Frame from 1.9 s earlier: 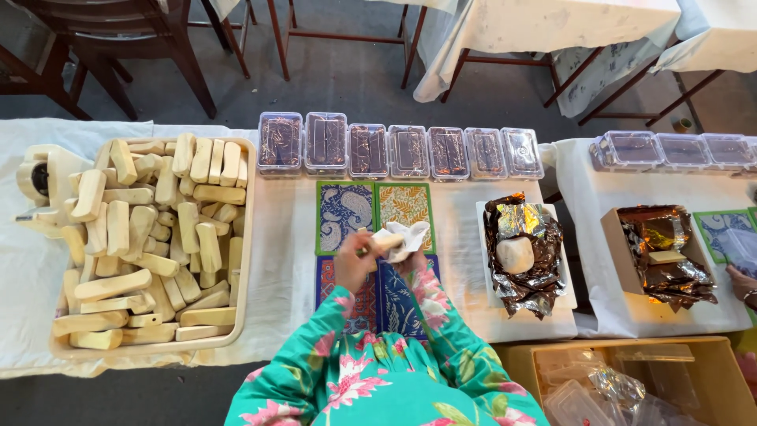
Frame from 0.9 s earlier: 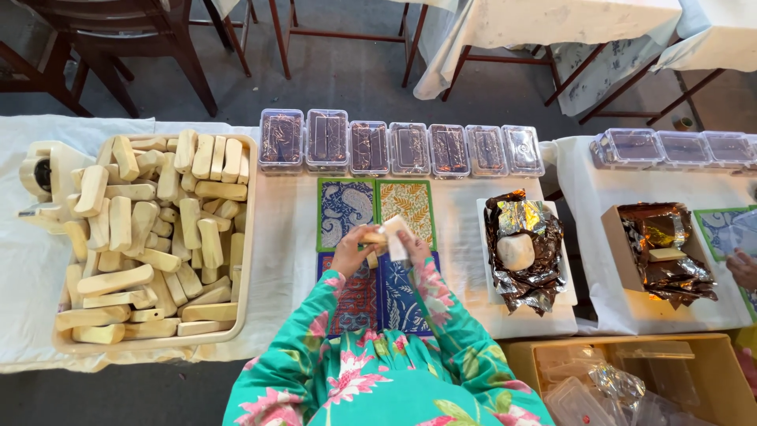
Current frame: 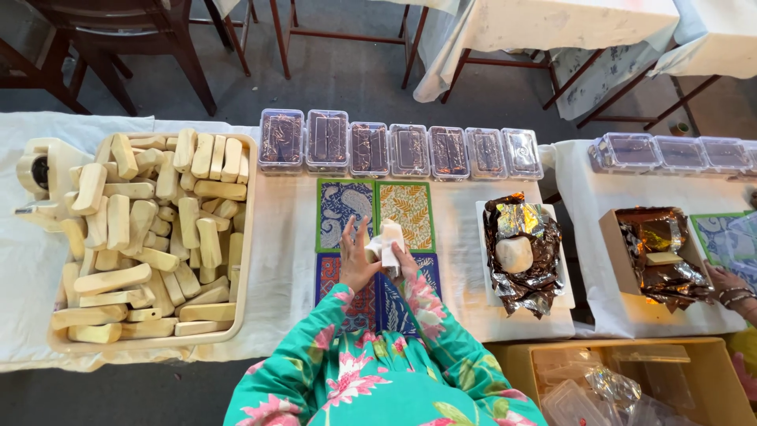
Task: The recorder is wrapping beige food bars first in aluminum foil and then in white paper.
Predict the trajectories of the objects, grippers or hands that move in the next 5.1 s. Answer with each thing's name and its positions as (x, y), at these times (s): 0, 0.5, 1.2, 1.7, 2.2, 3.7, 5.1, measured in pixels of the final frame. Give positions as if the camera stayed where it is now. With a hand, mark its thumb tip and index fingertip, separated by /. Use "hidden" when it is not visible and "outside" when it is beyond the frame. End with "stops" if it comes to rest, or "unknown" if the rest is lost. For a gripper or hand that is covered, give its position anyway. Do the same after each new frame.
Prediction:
beige food bar: (389, 232) (400, 253) (394, 228) (378, 236) (405, 237) (394, 236) (376, 241)
white wiping cloth: (387, 247) (408, 239) (388, 242) (401, 238) (400, 234) (339, 238) (269, 234)
left hand: (386, 260)/(364, 216) (389, 266)/(389, 245) (391, 257)/(366, 220) (372, 234)/(369, 216) (396, 258)/(388, 242) (316, 236)/(316, 227) (376, 267)/(366, 246)
right hand: (396, 241)/(389, 234) (424, 230)/(415, 237) (393, 237)/(385, 236) (402, 240)/(399, 237) (419, 232)/(397, 230) (384, 257)/(389, 235) (387, 266)/(386, 242)

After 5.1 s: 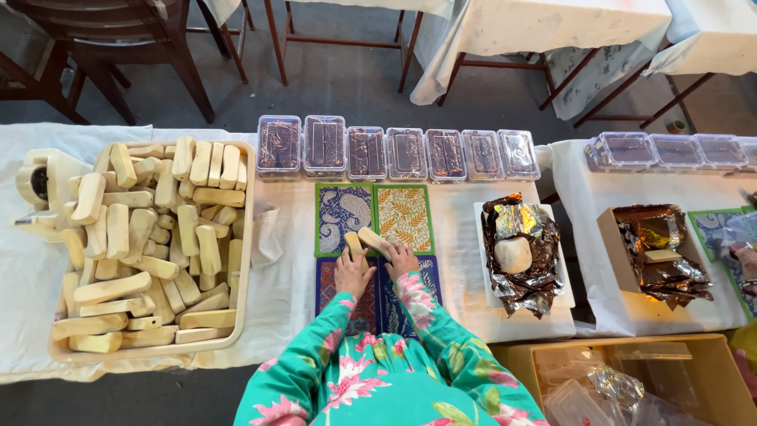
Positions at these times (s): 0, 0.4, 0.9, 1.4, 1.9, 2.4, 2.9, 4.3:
beige food bar: (375, 241) (384, 236) (397, 219) (398, 224) (396, 237) (397, 244) (392, 248) (394, 236)
beige food bar: (354, 246) (358, 248) (359, 220) (360, 229) (366, 229) (363, 232) (382, 246) (384, 233)
left hand: (375, 267)/(365, 246) (365, 257)/(358, 239) (350, 229)/(353, 210) (354, 236)/(350, 216) (357, 229)/(361, 216) (358, 232)/(360, 221) (382, 242)/(382, 235) (385, 253)/(377, 229)
right hand: (386, 266)/(384, 242) (394, 248)/(396, 239) (420, 225)/(418, 211) (417, 227)/(425, 206) (411, 226)/(411, 209) (408, 228)/(409, 217) (397, 232)/(398, 220) (395, 233)/(397, 209)

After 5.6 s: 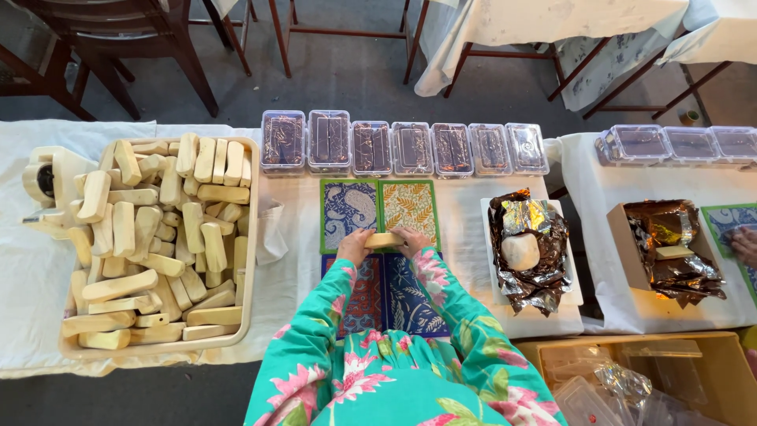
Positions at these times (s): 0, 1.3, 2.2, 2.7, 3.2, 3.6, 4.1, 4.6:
aluminum foil sheet: hidden hidden hidden hidden (511, 229) (502, 242) (429, 232) (376, 250)
aluminum foil sheet: hidden hidden hidden hidden hidden hidden (465, 248) (409, 207)
left hand: (371, 251)/(374, 229) (371, 250)/(375, 231) (337, 282)/(335, 272) (341, 283)/(341, 274) (341, 284)/(342, 275) (343, 285)/(343, 277) (361, 248)/(375, 242) (360, 231)/(357, 220)
right hand: (395, 248)/(390, 229) (400, 247)/(395, 230) (488, 257)/(497, 245) (497, 249)/(498, 241) (507, 233)/(510, 227) (533, 220)/(534, 220) (405, 254)/(393, 246) (403, 252)/(415, 231)

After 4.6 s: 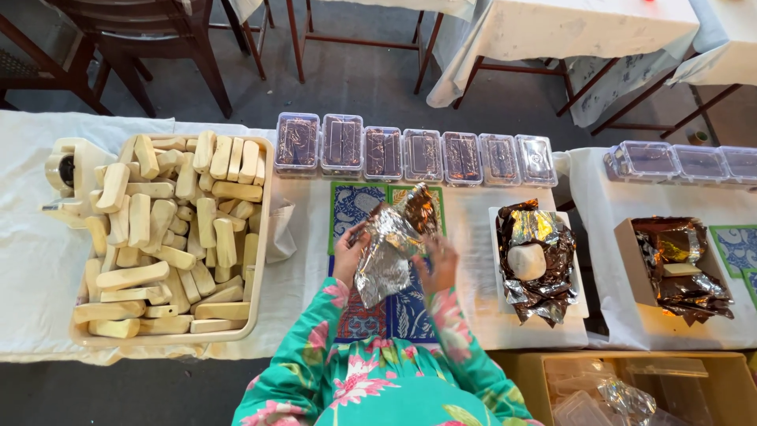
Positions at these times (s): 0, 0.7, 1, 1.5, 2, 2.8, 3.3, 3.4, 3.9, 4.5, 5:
aluminum foil sheet: (384, 254) (375, 255) (366, 267) (372, 273) (374, 274) (376, 278) (378, 277) (377, 277) (378, 276) (398, 254) (386, 248)
aluminum foil sheet: (419, 213) (504, 229) (511, 239) (511, 233) (516, 231) (511, 233) hidden hidden hidden hidden hidden
left hand: (369, 235)/(366, 223) (349, 240)/(347, 231) (347, 253)/(345, 242) (351, 259)/(348, 249) (353, 260)/(351, 250) (355, 263)/(354, 253) (357, 263)/(356, 253) (357, 261)/(356, 251) (357, 258)/(356, 249) (377, 237)/(376, 227) (361, 215)/(361, 216)
right hand: (412, 257)/(424, 237) (503, 247)/(517, 227) (504, 279)/(502, 260) (499, 257)/(510, 235) (500, 250)/(501, 250) (501, 258)/(499, 248) (487, 259)/(503, 254) (478, 262)/(501, 255) (479, 258)/(494, 257) (414, 248)/(427, 225) (412, 220)/(417, 207)

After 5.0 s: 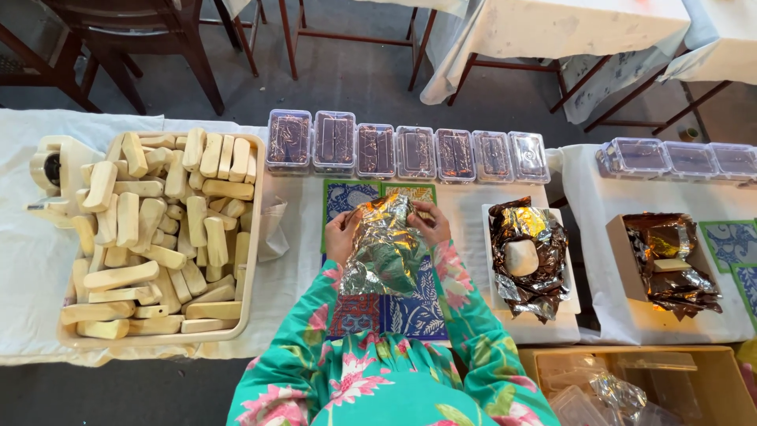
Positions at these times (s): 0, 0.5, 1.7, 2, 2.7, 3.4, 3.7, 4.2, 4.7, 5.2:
beige food bar: (401, 234) (401, 234) (401, 234) (401, 234) (401, 234) hidden hidden hidden (418, 235) (395, 233)
aluminum foil sheet: (384, 245) (383, 228) (382, 215) (399, 194) (397, 211) (397, 224) (381, 211) (364, 211) (370, 224) (379, 229)
left hand: (359, 212)/(360, 213) (357, 202)/(358, 211) (339, 195)/(345, 194) (369, 228)/(344, 208) (372, 230)/(347, 197) (369, 238)/(366, 210) (361, 231)/(352, 206) (341, 232)/(331, 210) (350, 243)/(338, 220) (366, 249)/(362, 228)
right hand: (410, 217)/(415, 204) (405, 215)/(423, 186) (412, 216)/(434, 184) (429, 206)/(446, 192) (424, 219)/(438, 184) (426, 212)/(433, 186) (430, 209)/(445, 189) (385, 242)/(395, 214) (418, 239)/(424, 229) (404, 253)/(409, 234)

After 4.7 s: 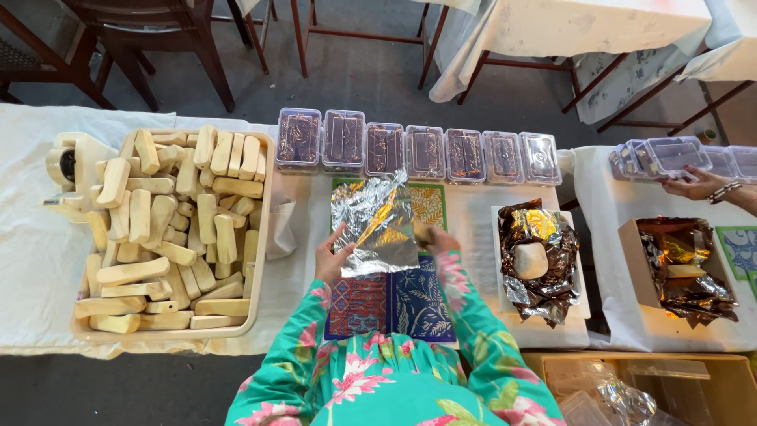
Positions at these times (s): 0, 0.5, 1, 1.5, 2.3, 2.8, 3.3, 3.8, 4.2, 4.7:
beige food bar: hidden (400, 243) (395, 248) (395, 247) (391, 252) stops
beige food bar: (423, 235) (401, 237) (398, 240) (395, 241) (392, 243) stops
aluminum foil sheet: (374, 224) (384, 229) (391, 230) (391, 226) (391, 226) (391, 226) (391, 226) (389, 228) (389, 222) (388, 220)
left hand: (354, 243)/(342, 220) (370, 249)/(366, 228) (375, 260)/(361, 227) (381, 250)/(395, 235) (379, 258)/(383, 234) (382, 265)/(370, 230) (381, 263)/(377, 238) (370, 272)/(378, 265) (372, 265)/(376, 256) (377, 264)/(382, 241)
right hand: (422, 239)/(428, 229) (408, 252)/(413, 233) (401, 258)/(405, 238) (393, 258)/(397, 237) (399, 261)/(402, 236) (402, 262)/(402, 239) (402, 267)/(402, 242) (402, 265)/(402, 240) (400, 270)/(399, 243) (403, 263)/(400, 242)

